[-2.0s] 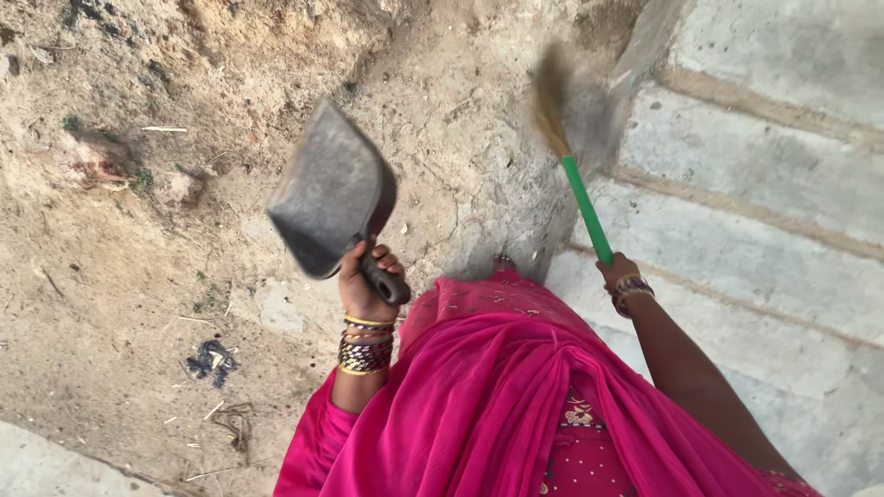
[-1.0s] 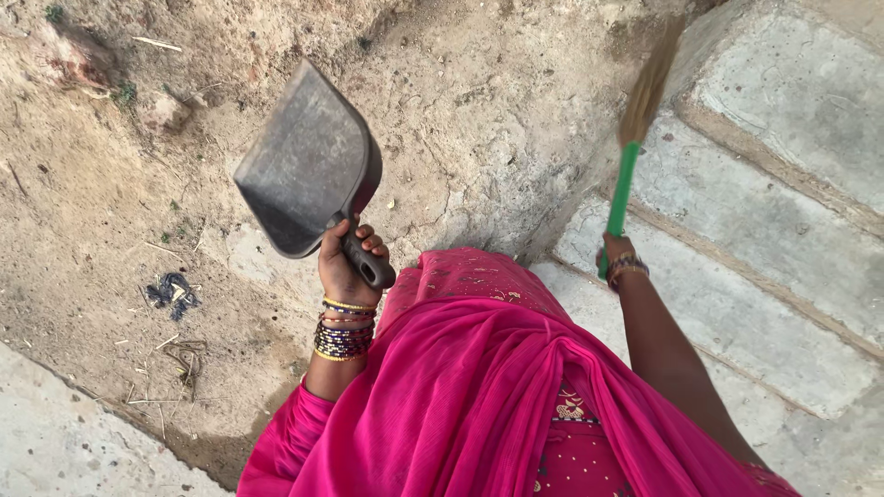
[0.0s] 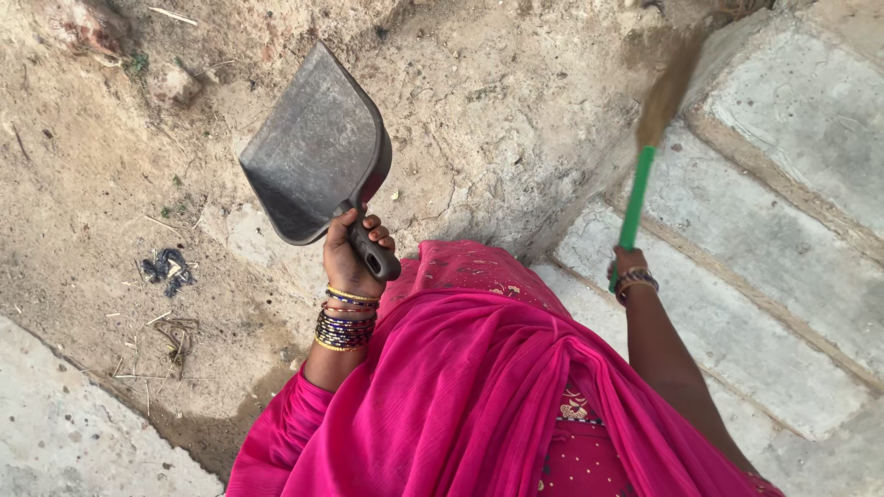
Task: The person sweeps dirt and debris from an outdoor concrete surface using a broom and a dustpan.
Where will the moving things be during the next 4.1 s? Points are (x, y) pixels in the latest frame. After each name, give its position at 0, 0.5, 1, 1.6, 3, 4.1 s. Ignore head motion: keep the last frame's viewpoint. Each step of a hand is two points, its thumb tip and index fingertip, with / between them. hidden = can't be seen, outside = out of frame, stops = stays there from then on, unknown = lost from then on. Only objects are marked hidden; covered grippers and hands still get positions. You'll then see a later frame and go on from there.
dark gray plastic dustpan: (320, 152) (325, 147) (336, 144) (324, 150) (284, 155) (352, 55)
grass broom with green handle: (646, 155) (635, 146) (605, 145) (562, 165) (585, 158) (611, 73)
left hand: (350, 212)/(361, 207) (354, 207)/(364, 204) (362, 206)/(372, 203) (350, 210)/(360, 206) (294, 209)/(307, 205) (370, 127)/(382, 126)
right hand: (613, 242)/(613, 251) (606, 247)/(612, 252) (611, 262)/(623, 264) (591, 270)/(608, 266) (560, 289)/(570, 290) (604, 191)/(612, 205)

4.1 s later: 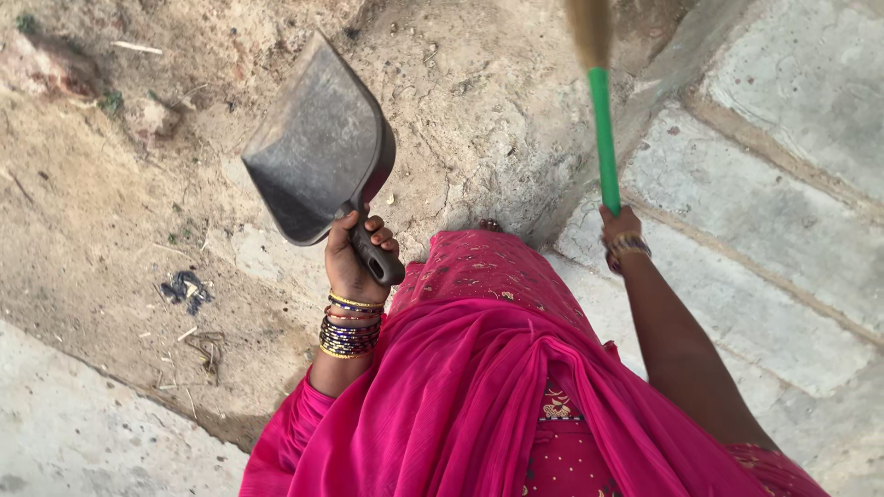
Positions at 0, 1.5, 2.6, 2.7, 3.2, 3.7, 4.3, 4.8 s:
dark gray plastic dustpan: (322, 146) (226, 196) (255, 226) (257, 228) (273, 218) (291, 197) (259, 215) (195, 294)
grass broom with green handle: (598, 80) (570, 71) (574, 86) (545, 98) (537, 127) (524, 148) (494, 126) (359, 192)
left hand: (351, 214)/(362, 208) (268, 228)/(279, 225) (299, 262)/(307, 255) (301, 265)/(310, 258) (315, 256)/(325, 248) (328, 243)/(339, 236) (281, 253)/(295, 245) (219, 324)/(232, 314)
right hand: (598, 205)/(608, 216) (620, 194)/(639, 198) (589, 192)/(602, 187) (582, 201)/(593, 192) (631, 248)/(642, 230) (580, 247)/(589, 234) (555, 229)/(560, 215) (489, 218)/(484, 204)

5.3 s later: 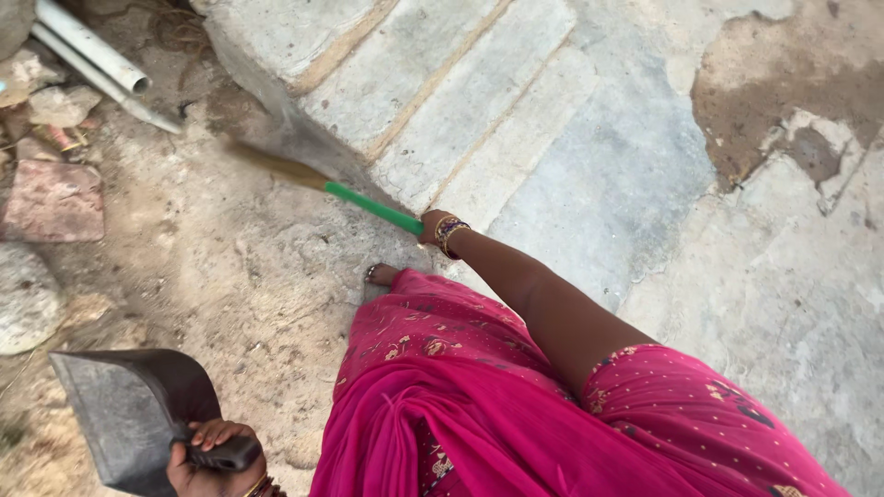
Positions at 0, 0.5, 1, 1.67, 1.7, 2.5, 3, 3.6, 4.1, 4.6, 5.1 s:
dark gray plastic dustpan: (138, 417) (254, 268) (273, 210) (240, 183) (240, 185) (237, 189) (240, 220) (244, 212) (252, 206) (241, 200) (240, 208)
grass broom with green handle: (334, 188) (481, 162) (514, 154) (501, 122) (498, 122) (510, 90) (466, 145) (520, 117) (458, 147) (580, 95) (437, 130)
left hand: (174, 448)/(191, 433) (276, 298)/(287, 289) (300, 248)/(311, 240) (278, 233)/(289, 226) (278, 235)/(289, 228) (284, 238)/(295, 231) (283, 263)/(294, 256) (292, 257)/(303, 251) (295, 251)/(306, 245) (288, 246)/(300, 240) (284, 254)/(296, 246)
right hand: (421, 241)/(427, 228) (548, 240)/(545, 238) (619, 261)/(631, 250) (533, 209)/(544, 206) (536, 209)/(546, 205) (560, 182)/(569, 178) (587, 198)/(581, 187) (593, 177)/(600, 176) (587, 182)/(601, 179) (651, 194)/(674, 186) (541, 169)/(542, 167)

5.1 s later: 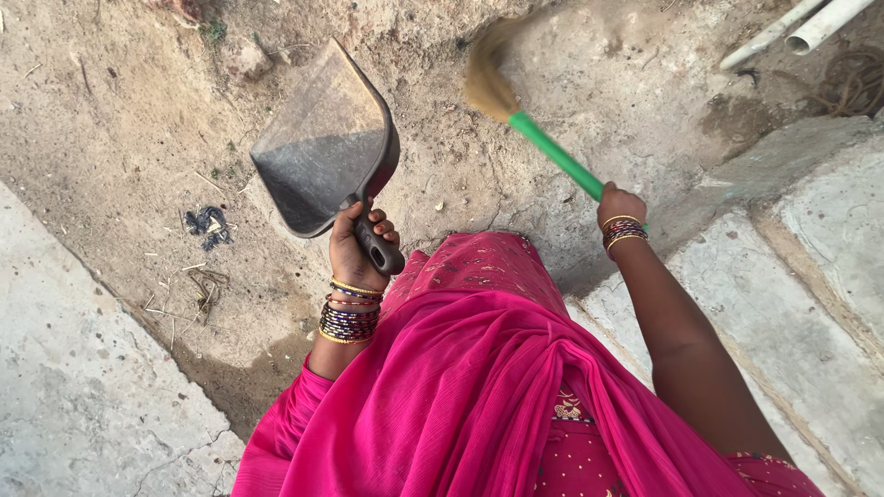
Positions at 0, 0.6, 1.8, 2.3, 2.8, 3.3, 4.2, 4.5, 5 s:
dark gray plastic dustpan: (329, 145) (330, 147) (383, 140) (399, 138) (394, 148) (380, 155) (379, 155) (384, 154) (400, 148)
grass broom with green handle: (522, 121) (679, 160) (657, 172) (595, 165) (600, 124) (646, 115) (609, 111) (671, 74) (565, 140)
left hand: (356, 205)/(368, 200) (359, 206)/(370, 202) (408, 200)/(418, 199) (424, 198)/(434, 196) (420, 207)/(429, 205) (411, 210)/(420, 207) (410, 210)/(419, 208) (414, 212)/(423, 207) (427, 207)/(437, 203)
right hand: (609, 198)/(611, 197) (684, 289)/(707, 296) (633, 280)/(644, 286) (661, 282)/(682, 286) (662, 217)/(682, 214) (721, 238)/(747, 239) (693, 213)/(700, 224) (661, 193)/(657, 207) (648, 236)/(666, 239)

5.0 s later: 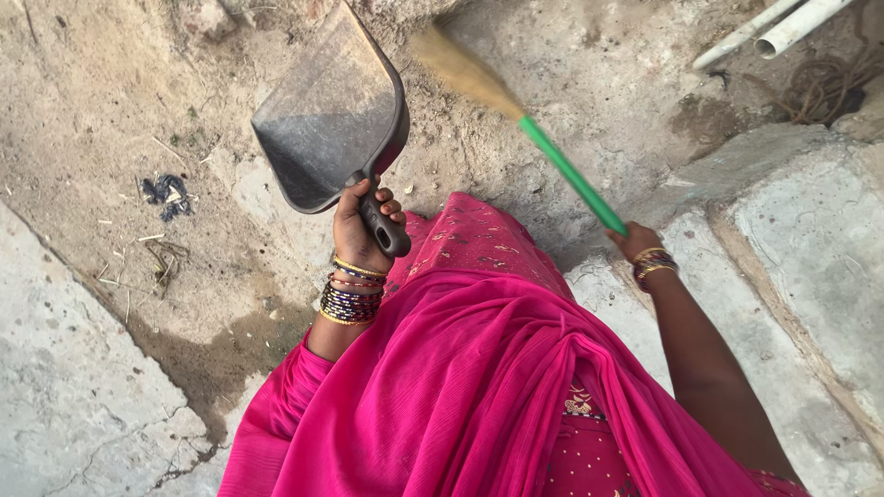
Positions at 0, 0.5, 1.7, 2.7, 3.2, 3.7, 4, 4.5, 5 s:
dark gray plastic dustpan: (334, 117) (329, 135) (335, 135) (354, 122) (351, 123) (352, 120) (348, 125) (307, 118) (269, 187)
grass broom with green handle: (528, 126) (582, 105) (551, 139) (565, 137) (570, 125) (524, 182) (596, 167) (469, 225) (569, 228)
left hand: (363, 183)/(374, 180) (359, 195)/(370, 192) (366, 197)/(376, 195) (378, 185)/(389, 184) (374, 187)/(386, 185) (373, 186)/(384, 185) (367, 190)/(377, 189) (321, 192)/(334, 190) (275, 240)/(288, 239)
right hand: (601, 228)/(619, 233) (587, 217)/(594, 232) (620, 261)/(639, 264) (612, 252)/(623, 264) (574, 239)/(583, 249) (608, 290)/(625, 289) (607, 293)/(623, 296) (546, 330)/(557, 319) (537, 351)/(549, 357)

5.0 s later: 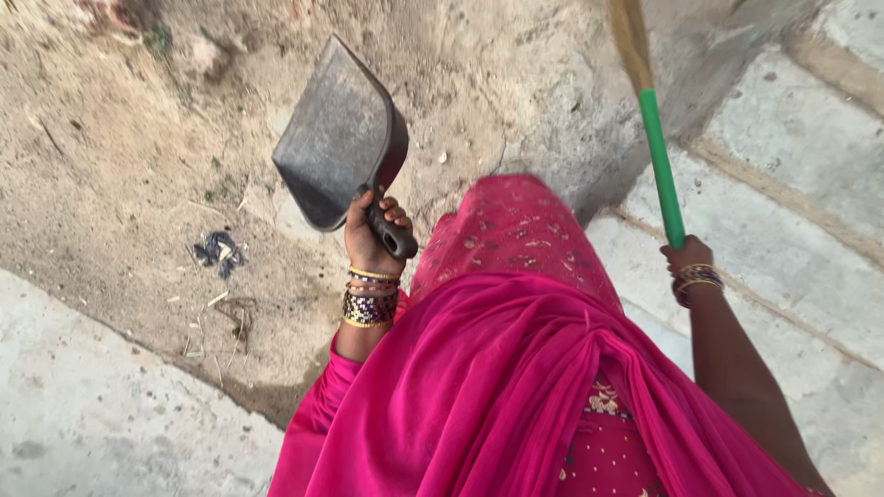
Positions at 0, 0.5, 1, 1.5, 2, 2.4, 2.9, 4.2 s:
dark gray plastic dustpan: (343, 141) (391, 189) (454, 242) (429, 287) (437, 270) (371, 313) (341, 324) (366, 337)
grass broom with green handle: (648, 99) (548, 195) (654, 170) (603, 231) (639, 217) (561, 248) (600, 249) (542, 296)
left hand: (366, 196)/(377, 192) (418, 237)/(424, 232) (473, 289)/(480, 284) (453, 327)/(459, 320) (450, 318)/(458, 312) (383, 357)/(394, 347) (358, 362)/(369, 354) (380, 375)/(389, 367)
right hand: (659, 245)/(673, 247) (626, 295)/(635, 283) (660, 299)/(670, 308) (637, 331)/(648, 323) (631, 338)/(642, 337) (593, 353)/(606, 340) (594, 364)/(605, 360) (574, 392)/(581, 384)

